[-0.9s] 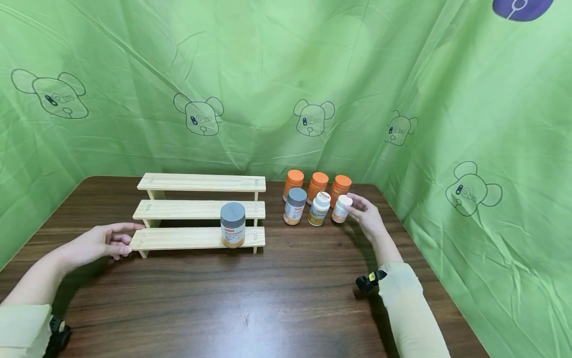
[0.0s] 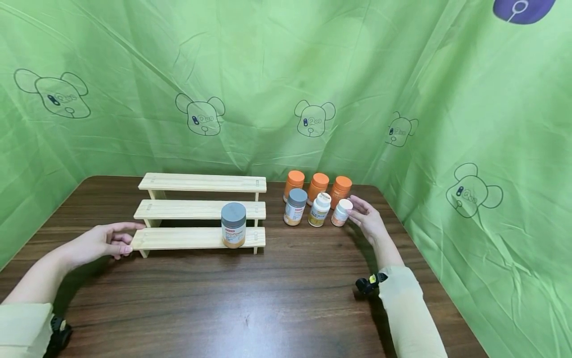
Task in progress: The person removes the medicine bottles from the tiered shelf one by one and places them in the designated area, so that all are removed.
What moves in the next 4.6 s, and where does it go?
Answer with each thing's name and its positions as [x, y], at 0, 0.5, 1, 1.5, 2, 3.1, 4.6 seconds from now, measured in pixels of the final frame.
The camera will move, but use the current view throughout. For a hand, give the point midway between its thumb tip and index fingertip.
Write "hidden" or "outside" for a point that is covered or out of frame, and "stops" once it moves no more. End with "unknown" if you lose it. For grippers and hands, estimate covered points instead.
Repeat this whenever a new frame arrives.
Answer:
large gray-capped medicine bottle: [233, 225] [233, 225] [233, 225] [233, 225] [233, 225] [234, 225] [247, 224]
right hand: [350, 204] [354, 198] [344, 193] [321, 191] [291, 193] [238, 209] [244, 213]

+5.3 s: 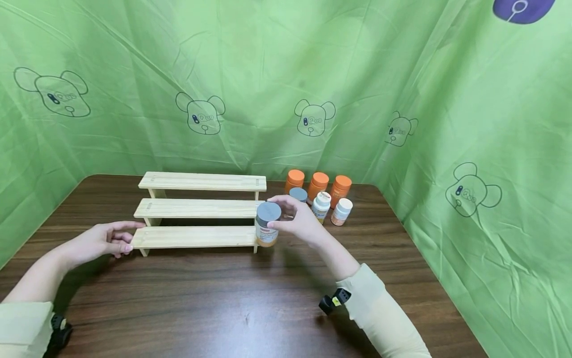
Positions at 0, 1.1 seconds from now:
large gray-capped medicine bottle: [267, 225] [296, 227]
right hand: [266, 213] [297, 216]

